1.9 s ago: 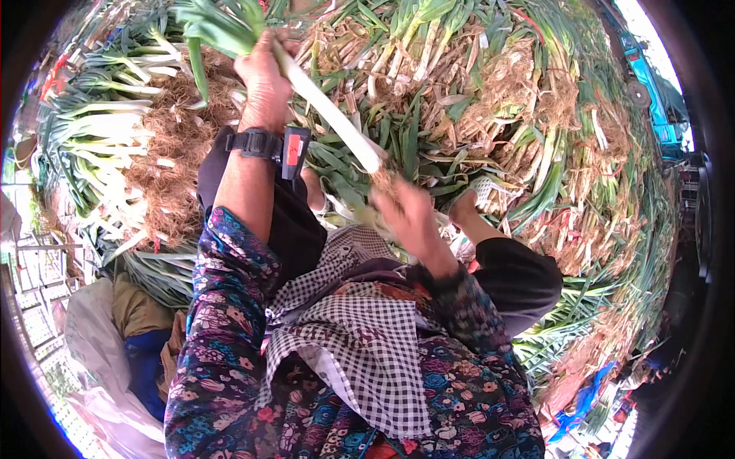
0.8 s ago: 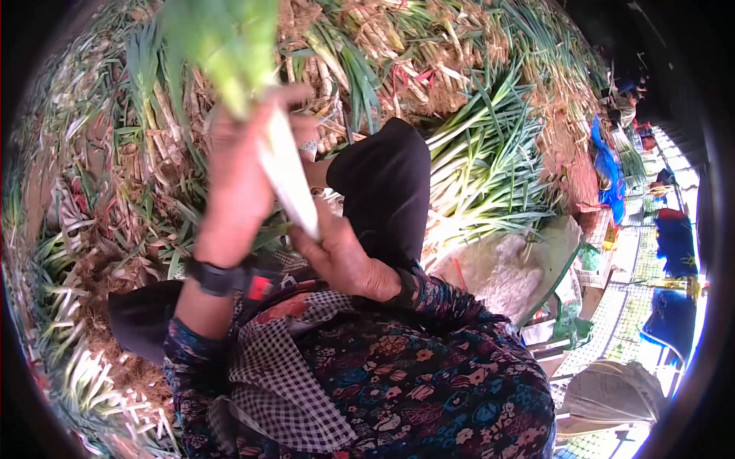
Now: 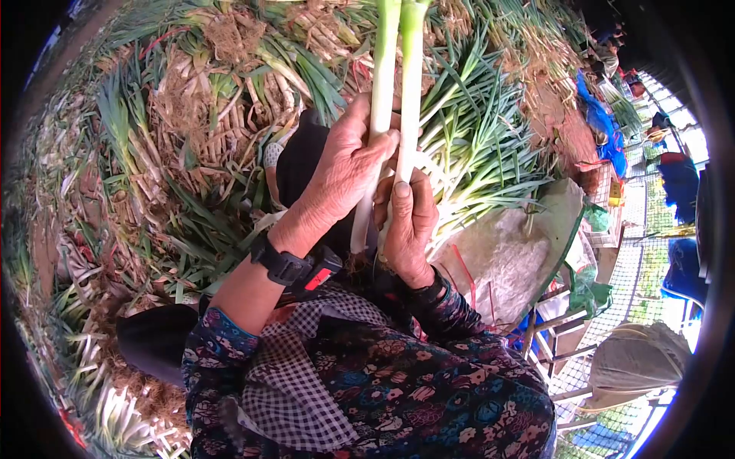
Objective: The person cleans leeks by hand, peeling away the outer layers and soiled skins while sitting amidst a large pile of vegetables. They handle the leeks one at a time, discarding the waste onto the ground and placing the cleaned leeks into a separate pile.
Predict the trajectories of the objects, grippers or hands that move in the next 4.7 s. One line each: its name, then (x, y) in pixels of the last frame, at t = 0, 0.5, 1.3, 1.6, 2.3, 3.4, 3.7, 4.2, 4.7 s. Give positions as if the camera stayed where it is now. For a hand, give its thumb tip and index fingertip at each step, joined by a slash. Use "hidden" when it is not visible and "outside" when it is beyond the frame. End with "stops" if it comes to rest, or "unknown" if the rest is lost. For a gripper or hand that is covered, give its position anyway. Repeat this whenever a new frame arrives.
thick white leek with roots: (382, 86) (403, 110) (236, 172) (153, 217) (55, 339) hidden hidden hidden hidden
slender peeled leek: (411, 92) (455, 116) (552, 145) hidden hidden hidden hidden hidden hidden
leek with a curved stalk: hidden hidden hidden hidden hidden (147, 225) (140, 248) (149, 229) (102, 228)
left hand: (398, 130)/(403, 102) (420, 152)/(415, 132) (257, 226)/(256, 204) (173, 254)/(154, 225) (31, 330)/(33, 331) (155, 249)/(163, 240) (109, 235)/(110, 227) (114, 228)/(118, 217) (60, 244)/(69, 227)
right hand: (405, 183)/(396, 166) (439, 182)/(413, 174) (524, 145)/(515, 137) (457, 112)/(455, 102) (181, 268)/(181, 265) (151, 236)/(159, 237) (153, 259)/(153, 250) (171, 214)/(164, 206) (199, 256)/(192, 248)

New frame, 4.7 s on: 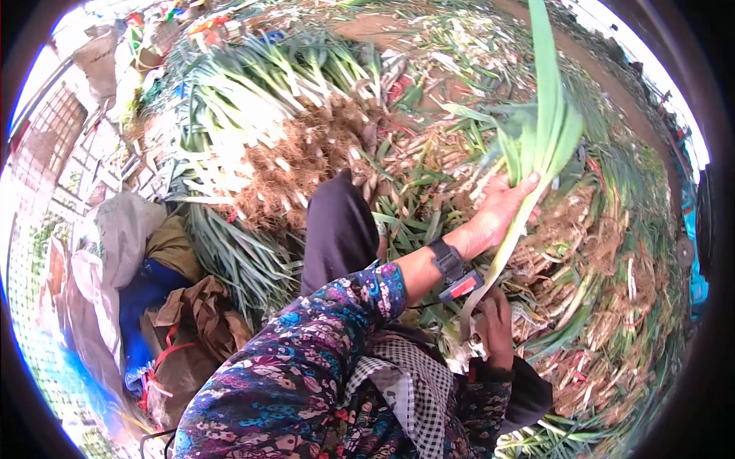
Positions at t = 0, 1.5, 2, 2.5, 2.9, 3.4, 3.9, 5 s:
leek with a curved stalk: (525, 212) (518, 225) (515, 225) (523, 240) (508, 223) (516, 221) (525, 217) (483, 184)
left hand: (536, 174)/(538, 178) (519, 240)/(509, 233) (517, 242)/(512, 237) (517, 283)/(516, 278) (505, 197)/(493, 175) (508, 246)/(511, 232) (524, 237)/(520, 216) (488, 181)/(494, 194)
right hand: (483, 300)/(483, 288) (469, 290)/(473, 289) (472, 293)/(478, 289) (491, 291)/(488, 295) (479, 284)/(485, 280) (476, 281)/(474, 284) (489, 285)/(480, 292) (462, 259)/(469, 249)

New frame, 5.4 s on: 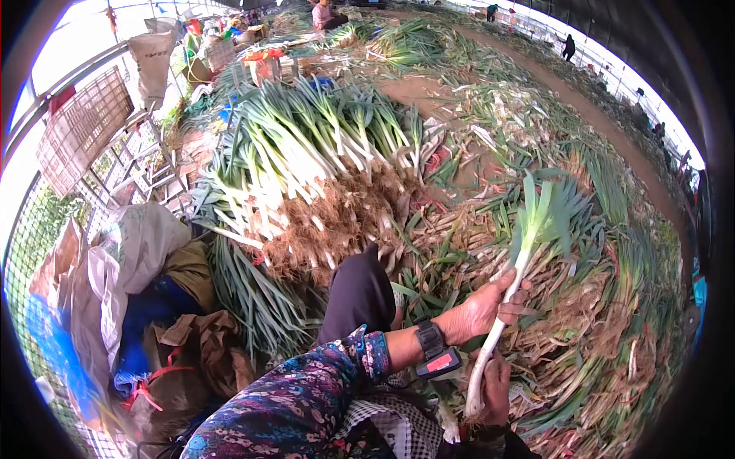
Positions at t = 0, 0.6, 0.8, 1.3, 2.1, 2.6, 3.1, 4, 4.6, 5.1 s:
leek with a curved stalk: (509, 298) (471, 196) (478, 209) (456, 206) (496, 250) (473, 216) (378, 163) (369, 135) (524, 265) outside
left hand: (511, 270)/(526, 285) (464, 164)/(484, 170) (471, 179)/(490, 178) (463, 181)/(468, 192) (495, 275)/(495, 272) (476, 240)/(474, 233) (386, 174)/(388, 168) (374, 140)/(377, 139) (526, 272)/(532, 274) (529, 405)/(536, 403)
right hand: (489, 361)/(474, 360) (482, 403)/(486, 397) (500, 324)/(502, 316) (439, 384)/(442, 382) (456, 318)/(466, 307) (405, 368)/(410, 361) (385, 395)/(383, 381) (389, 377)/(387, 375) (465, 344)/(465, 325) outside

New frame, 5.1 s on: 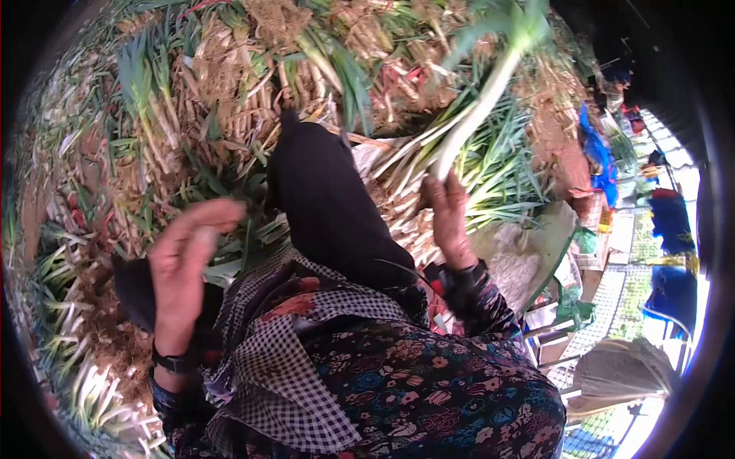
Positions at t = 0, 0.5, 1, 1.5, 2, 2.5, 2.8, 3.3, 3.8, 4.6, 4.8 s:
left hand: (212, 227)/(223, 201) (228, 336)/(231, 332) (152, 250)/(154, 251) (160, 295)/(164, 298) (160, 355)/(164, 356) (91, 337)/(91, 330) (78, 306)/(79, 301) (88, 225)/(90, 225) (86, 206)/(76, 207) (85, 194)/(82, 194) (82, 227)/(78, 226)
right hand: (428, 180)/(427, 174) (286, 198)/(273, 188) (276, 310)/(277, 312) (205, 293)/(207, 299) (231, 268)/(233, 260) (215, 268)/(219, 261) (216, 273)/(220, 266) (161, 208)/(164, 206) (172, 214)/(175, 214) (143, 166)/(147, 170) (147, 187)/(152, 189)

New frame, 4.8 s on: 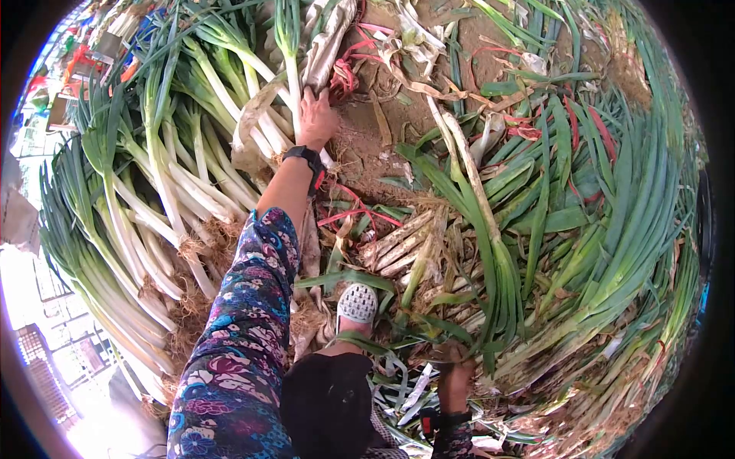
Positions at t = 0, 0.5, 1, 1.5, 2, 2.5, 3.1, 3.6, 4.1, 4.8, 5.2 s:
thin leek with long green leaves: (485, 209) (485, 209) (485, 209) (484, 295) outside outside outside outside outside outside outside
white woven sack: (325, 48) (374, 92) (383, 102) (374, 93) stops
left hand: (329, 108)/(326, 89) (436, 152)/(441, 147) (446, 162)/(447, 147) (478, 312)/(507, 310) outside unknown
right hand: (457, 348)/(454, 340) (447, 345)/(445, 338) (427, 366)/(434, 354) (486, 380)/(500, 361) unknown

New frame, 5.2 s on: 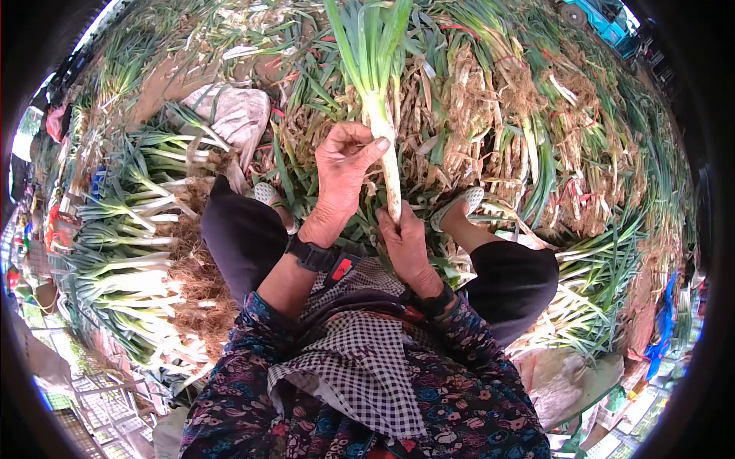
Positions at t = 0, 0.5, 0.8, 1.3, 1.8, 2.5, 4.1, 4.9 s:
thin leek with long green leaves: (387, 149) (388, 146) (405, 146) (321, 141) (311, 109) (324, 118) (325, 147) (617, 267)
left hand: (383, 143)/(370, 137) (406, 192)/(396, 190) (383, 175)/(385, 166) (282, 100)/(297, 92) (290, 89)/(307, 85) (315, 98)/(319, 91) (293, 97)/(306, 98) (393, 154)/(394, 157)
right hand: (378, 214)/(386, 215) (390, 204)/(395, 197) (415, 185)/(399, 193) (422, 200)/(405, 198) (348, 172)/(358, 155) (351, 169)/(357, 162) (369, 235)/(375, 231) (594, 288)/(589, 293)

